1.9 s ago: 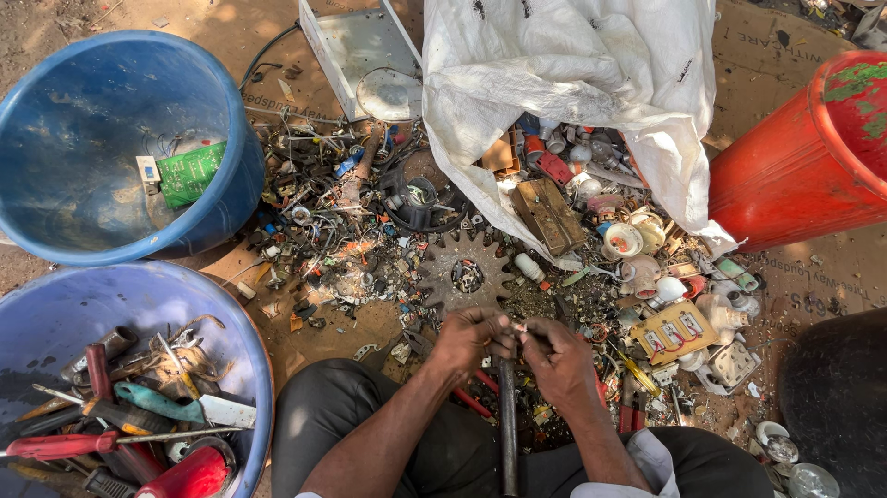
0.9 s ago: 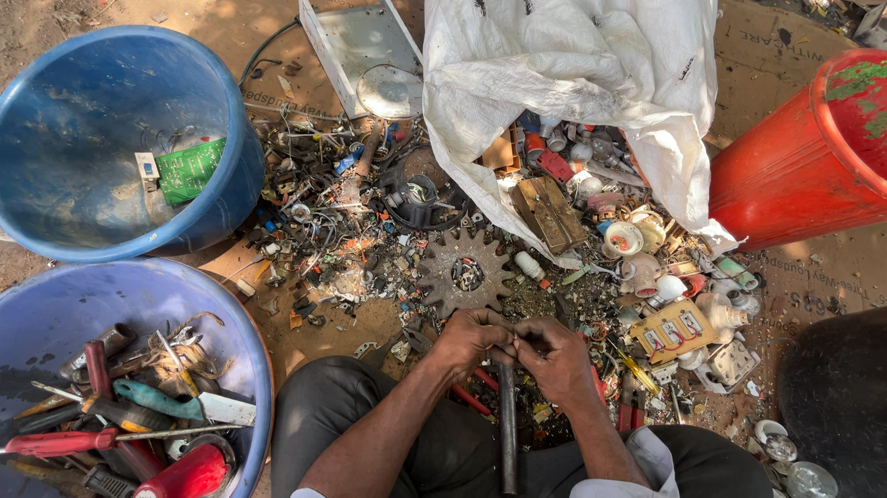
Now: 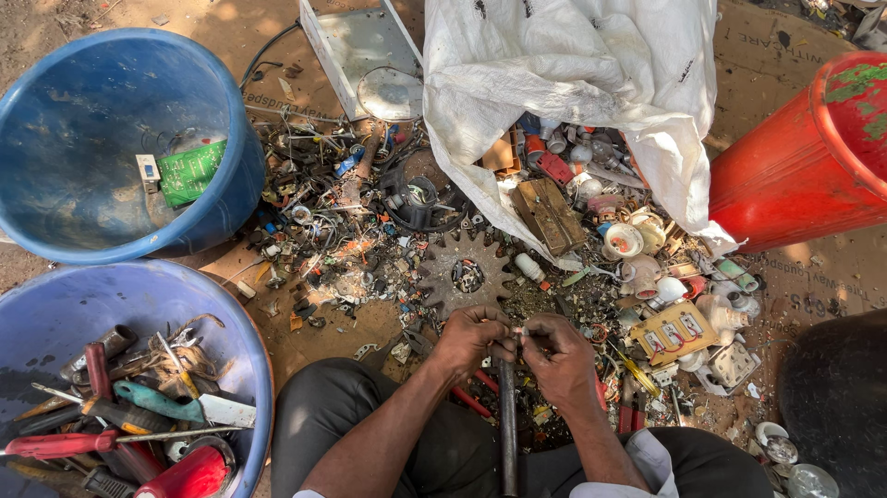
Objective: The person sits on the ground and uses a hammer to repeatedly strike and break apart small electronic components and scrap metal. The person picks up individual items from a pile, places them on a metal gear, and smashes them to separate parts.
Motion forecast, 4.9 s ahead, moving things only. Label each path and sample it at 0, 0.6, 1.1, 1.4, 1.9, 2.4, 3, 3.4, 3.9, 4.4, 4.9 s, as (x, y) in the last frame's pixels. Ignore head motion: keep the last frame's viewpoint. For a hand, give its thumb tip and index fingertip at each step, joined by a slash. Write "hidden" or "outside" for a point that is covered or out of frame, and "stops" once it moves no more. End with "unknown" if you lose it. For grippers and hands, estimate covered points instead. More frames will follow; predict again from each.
small white and metal component: (518, 331) (512, 331) (519, 330) (514, 330) (516, 329) (520, 326) (512, 334) (513, 327) (509, 342) (521, 356) (523, 373)
left hand: (505, 329)/(508, 323) (508, 330)/(509, 325) (509, 331)/(515, 318) (510, 332)/(515, 326) (511, 331)/(516, 325) (508, 329)/(512, 324) (505, 325)/(511, 330) (504, 320)/(512, 328) (500, 333)/(504, 342) (477, 345)/(481, 355) (427, 341)/(422, 335)
right hand: (523, 340)/(528, 327) (516, 341)/(520, 327) (521, 339)/(526, 314) (518, 345)/(524, 315) (518, 340)/(526, 313) (525, 336)/(532, 319) (521, 339)/(522, 332) (522, 335)/(516, 319) (519, 352)/(516, 335) (526, 370)/(521, 349) (521, 377)/(523, 364)

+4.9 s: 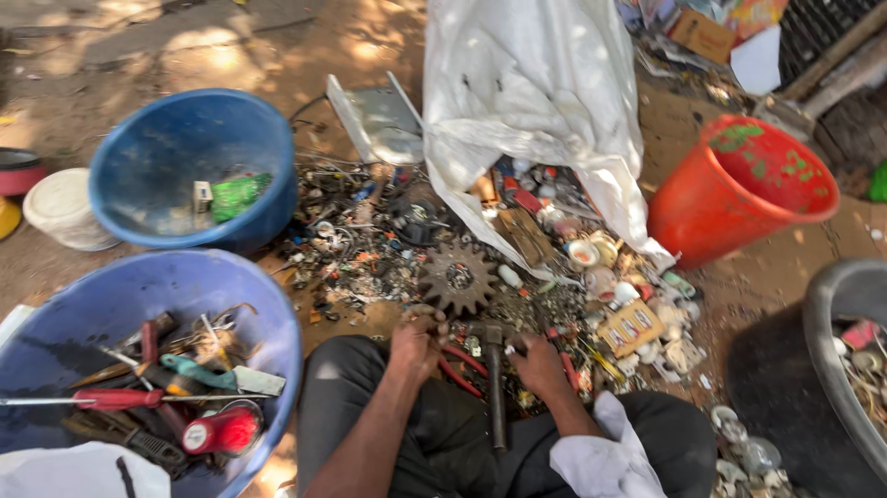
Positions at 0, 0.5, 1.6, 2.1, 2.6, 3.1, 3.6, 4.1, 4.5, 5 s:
left hand: (432, 315)/(428, 309) (408, 293)/(426, 315) (607, 326)/(615, 320) (831, 458)/(842, 463) (619, 308)/(610, 287) (489, 299)/(477, 290) (446, 281)/(440, 280) (441, 269)/(440, 278) (442, 271)/(440, 280) (443, 275)/(439, 285)
right hand: (508, 353)/(510, 343) (515, 366)/(512, 354) (524, 362)/(524, 350) (562, 361)/(559, 352) unknown

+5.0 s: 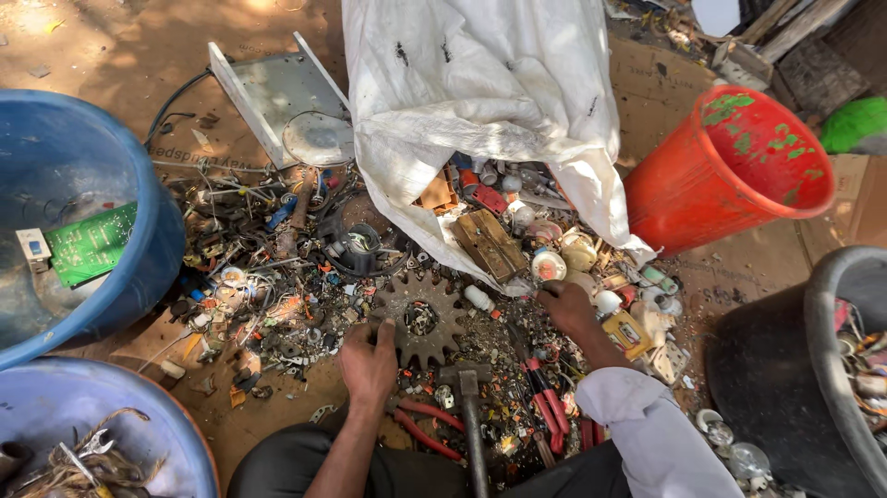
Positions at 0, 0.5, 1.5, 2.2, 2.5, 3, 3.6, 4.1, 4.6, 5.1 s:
round shiny scrap piece: (546, 289) (484, 362) (406, 293) (331, 265) hidden hidden hidden hidden hidden hidden
left hand: (386, 325)/(384, 335) (450, 364)/(454, 343) (383, 325)/(385, 316) (369, 326)/(372, 321) (370, 320)/(368, 318) (379, 322)/(377, 318) (380, 323)/(379, 321) (384, 327)/(385, 327) (391, 328)/(389, 325) (393, 327)/(396, 327)
right hand: (536, 295)/(539, 296) (505, 343)/(504, 335) (414, 300)/(412, 295) (363, 279)/(363, 263) (424, 332)/(425, 307) (590, 317)/(594, 310) (547, 326)/(540, 321) (532, 336)/(513, 326) (444, 318)/(444, 293) (584, 350)/(580, 329)

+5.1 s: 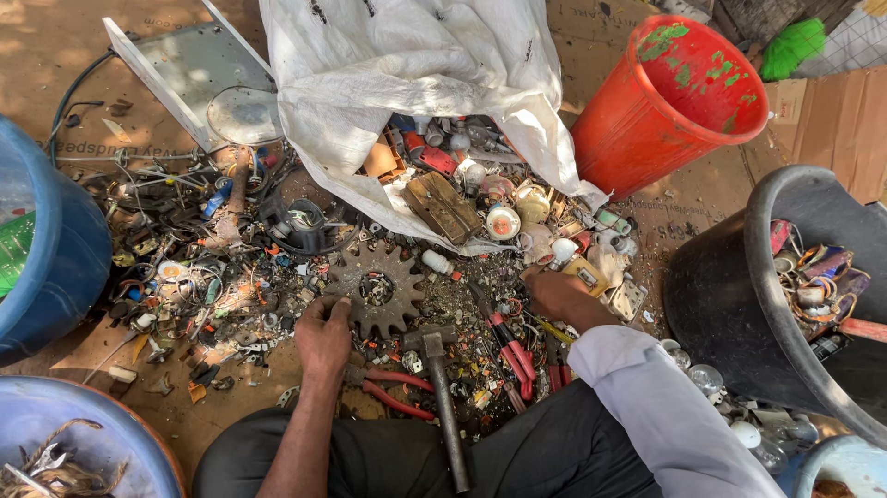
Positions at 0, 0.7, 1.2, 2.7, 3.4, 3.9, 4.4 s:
metal hammer: (442, 396) (442, 396) (442, 396) (451, 348) (494, 390) (429, 341) (404, 335)
small dark metal component: hidden hidden (510, 279) (288, 300) (276, 307) (278, 309) (275, 314)
left hand: (344, 304)/(347, 304) (344, 305)/(348, 308) (348, 305)/(350, 307) (288, 298)/(293, 297) (266, 310)/(288, 306) (269, 308)/(302, 307) (269, 315)/(306, 312)
right hand: (540, 305)/(535, 285) (527, 296)/(528, 295) (507, 297)/(507, 293) (433, 368)/(440, 351) (423, 384)/(420, 359) (410, 358)/(412, 343) (394, 344)/(410, 341)

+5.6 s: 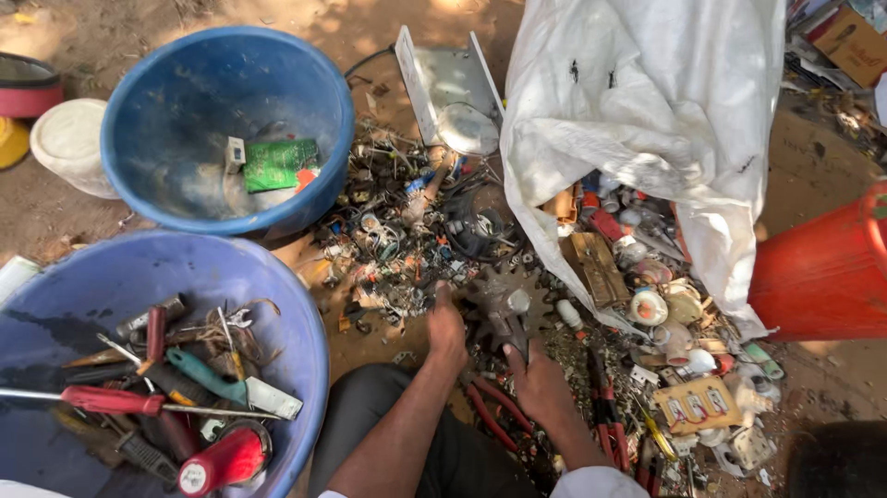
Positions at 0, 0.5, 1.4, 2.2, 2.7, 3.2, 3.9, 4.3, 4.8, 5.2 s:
metal hammer: (514, 339) (563, 404) (527, 360) (527, 352) (520, 349) (528, 350) (540, 389) (539, 404) stops
small dark metal component: (441, 286) (468, 298) (472, 304) (473, 302) (472, 302) (473, 302) (506, 320) (551, 367) (493, 314) (494, 306)
left hand: (440, 288)/(462, 294) (482, 318)/(491, 303) (473, 327)/(482, 310) (478, 328)/(481, 312) (476, 328)/(481, 312) (475, 329)/(481, 315) (505, 322)/(510, 315) (548, 365)/(552, 355) (493, 313)/(496, 312) (482, 300)/(488, 296)
right hand: (509, 350)/(522, 349) (558, 406)/(548, 427) (518, 375)/(526, 378) (517, 363)/(527, 365) (513, 367)/(529, 360) (518, 364)/(528, 363) (526, 375)/(538, 386) (561, 366)/(552, 358) (552, 348)/(543, 343) (496, 317)/(500, 317)

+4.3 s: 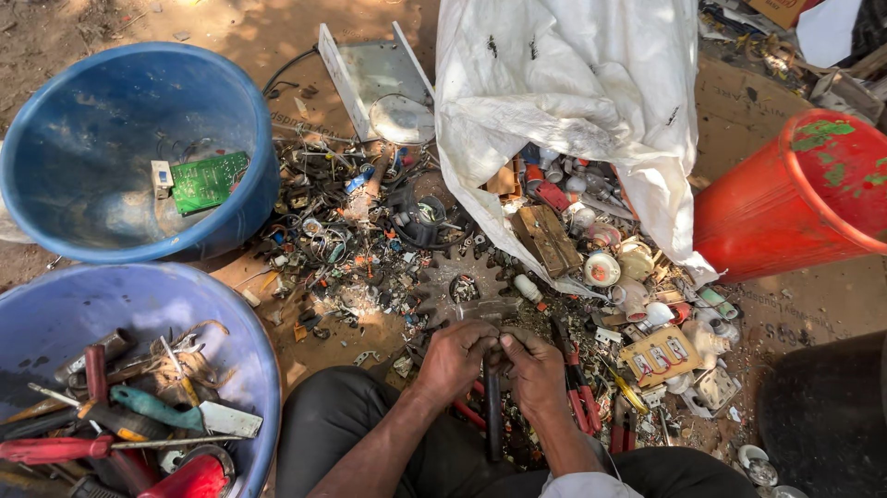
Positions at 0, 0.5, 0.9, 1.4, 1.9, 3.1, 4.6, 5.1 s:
metal hammer: (492, 393) (492, 393) (492, 393) (492, 393) (492, 393) (492, 393) (535, 319) (471, 308)
small dark metal component: (495, 342) (432, 298) (436, 291) (461, 323) (499, 375) (426, 302) (382, 282) (388, 285)
left hand: (490, 341)/(493, 330) (432, 297)/(435, 295) (420, 286)/(426, 281) (434, 298)/(441, 294) (493, 371)/(498, 371) (430, 306)/(437, 296) (378, 285)/(400, 281) (387, 281)/(418, 289)
right hand: (506, 339)/(498, 333) (495, 323)/(488, 320) (442, 301)/(446, 300) (481, 319)/(479, 312) (511, 370)/(503, 372) outside (511, 339)/(515, 312) (469, 332)/(477, 311)

